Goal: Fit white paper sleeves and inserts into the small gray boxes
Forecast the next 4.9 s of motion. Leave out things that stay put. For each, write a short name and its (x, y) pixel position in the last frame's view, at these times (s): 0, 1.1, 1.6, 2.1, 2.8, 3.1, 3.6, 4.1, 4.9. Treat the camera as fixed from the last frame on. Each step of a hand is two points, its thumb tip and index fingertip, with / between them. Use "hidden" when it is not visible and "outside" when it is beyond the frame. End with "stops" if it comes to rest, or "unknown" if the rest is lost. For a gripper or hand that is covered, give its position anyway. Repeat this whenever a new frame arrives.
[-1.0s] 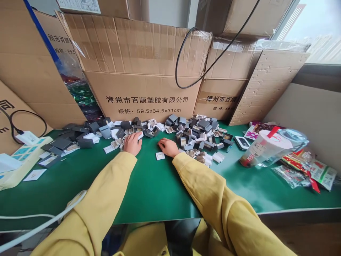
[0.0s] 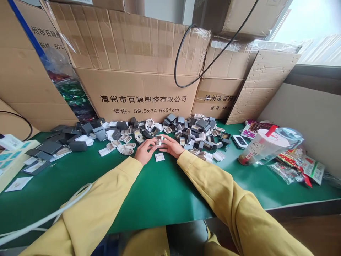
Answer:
small gray hinged box: (138, 136) (138, 136) (138, 136) (134, 134) (152, 149) (153, 150) (156, 152) (155, 150) (153, 148)
white paper sleeve: hidden hidden (156, 126) (159, 129) (164, 140) (157, 142) (156, 148) (155, 149) (152, 146)
white molded box insert: (159, 141) (163, 142) (166, 141) stops
left hand: (156, 147)/(156, 148) (156, 149)/(159, 150) (154, 147)/(156, 147) (137, 136)/(130, 130) (153, 142)/(148, 145) (153, 142)/(148, 145) (155, 145)/(151, 146) (155, 143)/(152, 143) (153, 148)/(151, 140)
right hand: (163, 140)/(160, 136) (166, 137)/(166, 134) (160, 130)/(158, 132) (161, 125)/(164, 129) (166, 137)/(168, 140) (160, 147)/(161, 149) (156, 152)/(156, 153) (156, 156)/(154, 157) (158, 149)/(157, 148)

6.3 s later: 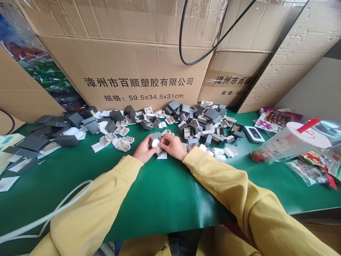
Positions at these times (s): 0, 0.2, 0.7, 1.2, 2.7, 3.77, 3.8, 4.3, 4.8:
left hand: (158, 147)/(158, 133) (158, 147)/(157, 135) (157, 146)/(156, 135) (156, 147)/(156, 136) (157, 144)/(155, 136) (153, 137)/(152, 135) (152, 138)/(152, 135) (154, 139)/(151, 135) (157, 141)/(152, 136)
right hand: (159, 144)/(162, 145) (159, 144)/(162, 145) (158, 145)/(156, 143) (159, 144)/(155, 139) (157, 147)/(154, 142) (156, 152)/(153, 145) (156, 152)/(153, 145) (155, 155)/(153, 146) (155, 155)/(153, 148)

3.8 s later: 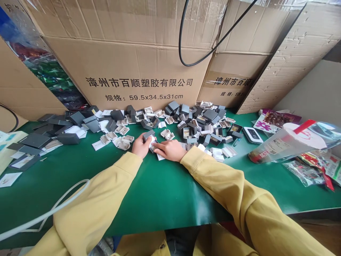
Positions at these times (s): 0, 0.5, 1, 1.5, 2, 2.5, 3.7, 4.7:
small gray hinged box: (150, 139) (150, 140) (151, 140) (145, 140) (144, 141) (144, 141) (153, 142) (153, 146)
white paper sleeve: (152, 141) (149, 139) (150, 138) (144, 138) (142, 138) (142, 137) (152, 141) (153, 147)
white square card with logo: (161, 157) (161, 157) (161, 157) (158, 159) (157, 157) (159, 143) (163, 134) (161, 135)
left hand: (152, 137)/(151, 134) (154, 138)/(150, 134) (156, 140)/(152, 135) (153, 138)/(148, 136) (151, 137)/(147, 134) (149, 136)/(147, 134) (156, 144)/(154, 132) (156, 142)/(157, 137)
right hand: (155, 151)/(153, 144) (154, 154)/(153, 145) (154, 154)/(153, 147) (155, 161)/(159, 153) (158, 157)/(155, 152) (159, 142)/(164, 142) (164, 138)/(166, 131) (167, 135)/(161, 133)

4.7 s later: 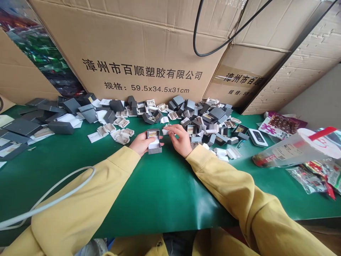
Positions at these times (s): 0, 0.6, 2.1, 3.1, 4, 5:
white square card with logo: (166, 131) (162, 135) (164, 132) (161, 135) (148, 132) (151, 134)
left hand: (158, 138)/(159, 132) (155, 142)/(161, 131) (157, 138)/(162, 133) (158, 138)/(163, 134) (153, 132)/(153, 127) (153, 131)/(154, 128)
right hand: (170, 131)/(165, 129) (167, 136)/(161, 125) (164, 136)/(161, 138) (162, 137)/(160, 139) (160, 143)/(156, 134) (154, 153)/(152, 140)

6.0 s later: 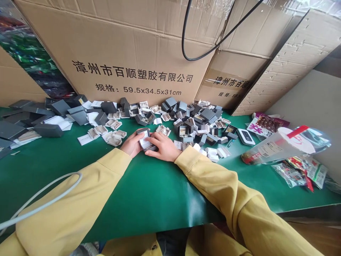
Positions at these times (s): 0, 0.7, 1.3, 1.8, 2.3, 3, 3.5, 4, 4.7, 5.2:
small gray hinged box: (145, 140) (146, 141) (143, 137) (140, 140) (139, 140) (138, 139) (139, 139) (138, 140) (140, 141) (142, 143)
white paper sleeve: (145, 144) (146, 145) (144, 137) (141, 141) (139, 141) (141, 140) (141, 141) (139, 140) (140, 141) (141, 142)
white square card with logo: (143, 136) (144, 136) (141, 133) hidden hidden (134, 136) (136, 137) (135, 136) hidden hidden
white molded box insert: (163, 130) (163, 130) (162, 131) (156, 137) (155, 142) (156, 139) (158, 136) (157, 135) (157, 137) (162, 129)
left hand: (145, 133)/(148, 130) (147, 135)/(149, 130) (145, 138)/(144, 127) (142, 132)/(142, 126) (137, 133)/(139, 123) (138, 141)/(137, 124) (138, 143)/(138, 127) (137, 142)/(136, 126) (138, 143)/(141, 135) (140, 145)/(140, 141)
right hand: (145, 155)/(145, 140) (146, 155)/(145, 139) (160, 135)/(161, 124) (161, 134)/(157, 131) (156, 142)/(154, 135) (157, 143)/(154, 133) (162, 133)/(158, 127) (167, 135)/(158, 130) (159, 140)/(159, 131) (162, 135)/(163, 124)

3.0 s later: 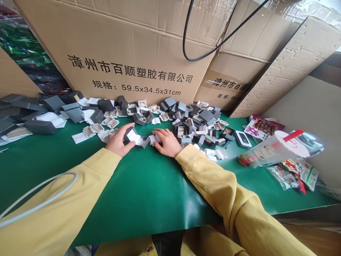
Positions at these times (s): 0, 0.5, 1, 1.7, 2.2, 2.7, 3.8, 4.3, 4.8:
small gray hinged box: (135, 139) (136, 139) (135, 139) (138, 141) (140, 143) stops
white molded box insert: (153, 139) (156, 136) (155, 135) (155, 137) (160, 129) (148, 138) (145, 143) stops
left hand: (135, 141)/(134, 124) (135, 143)/(135, 126) (134, 142)/(134, 125) (136, 143)/(138, 134) (137, 145)/(138, 140) (138, 146)/(140, 131) stops
right hand: (155, 143)/(152, 133) (160, 133)/(156, 127) (165, 135)/(156, 130) (157, 141)/(157, 131) (160, 135)/(161, 124) (148, 146)/(151, 134) (150, 149)/(147, 146) stops

